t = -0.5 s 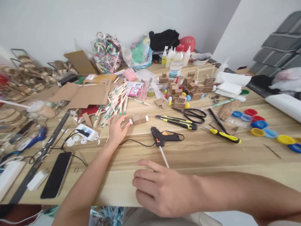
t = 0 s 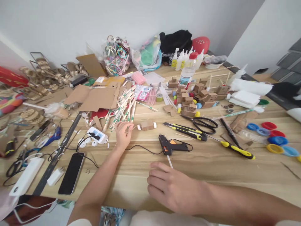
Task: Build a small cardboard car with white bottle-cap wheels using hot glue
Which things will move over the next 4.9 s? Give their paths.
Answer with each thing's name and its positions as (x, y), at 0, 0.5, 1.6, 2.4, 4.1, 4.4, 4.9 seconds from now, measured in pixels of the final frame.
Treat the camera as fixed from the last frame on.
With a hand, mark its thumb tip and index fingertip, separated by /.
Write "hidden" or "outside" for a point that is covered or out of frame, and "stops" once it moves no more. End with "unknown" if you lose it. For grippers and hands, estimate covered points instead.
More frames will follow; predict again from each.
small cardboard scrap: (168, 109) (168, 109) (160, 108) (151, 136) (162, 119) stops
large cardboard sheet: (100, 99) (100, 99) (100, 99) (100, 99) hidden (115, 76) (153, 82)
long cardboard strip: (116, 96) (116, 96) (116, 96) (116, 96) hidden (127, 71) (189, 86)
left hand: (130, 124)/(133, 127) (133, 126)/(136, 128) (134, 127)/(137, 129) (143, 133)/(145, 141) unknown
right hand: (149, 187)/(155, 193) (201, 132)/(195, 134) (162, 110)/(160, 112) (151, 138)/(157, 141) (163, 118)/(159, 115) (157, 116)/(156, 110) (161, 108)/(167, 114)

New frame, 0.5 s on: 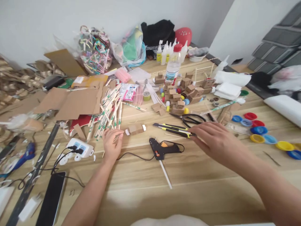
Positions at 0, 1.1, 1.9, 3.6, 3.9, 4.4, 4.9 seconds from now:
small cardboard scrap: (158, 108) (147, 109) (140, 141) (151, 119) stops
large cardboard sheet: (80, 104) (80, 104) (80, 104) hidden (90, 77) (135, 82) (130, 96)
long cardboard strip: (98, 100) (98, 100) (98, 100) hidden (104, 70) (175, 85) (163, 94)
left hand: (120, 133)/(124, 134) (121, 134)/(125, 135) (129, 145)/(134, 149) unknown
right hand: (190, 134)/(185, 135) (149, 112)/(147, 114) (139, 147)/(147, 149) (151, 121)/(147, 118) (144, 121)/(142, 113) (146, 114)/(154, 118) (138, 123)/(148, 123)

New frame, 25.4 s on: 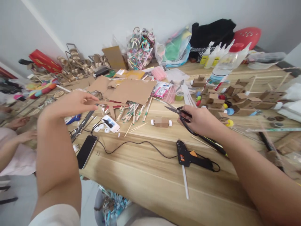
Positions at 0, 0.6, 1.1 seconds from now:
long cardboard strip: hidden (209, 81) (188, 76)
black scissors: (182, 114) (209, 106) (188, 112)
left hand: (99, 109)/(98, 103) (180, 125)/(179, 106) (166, 113)/(160, 115)
right hand: (177, 119)/(180, 120) (178, 107)/(196, 109) (173, 115)/(184, 123)

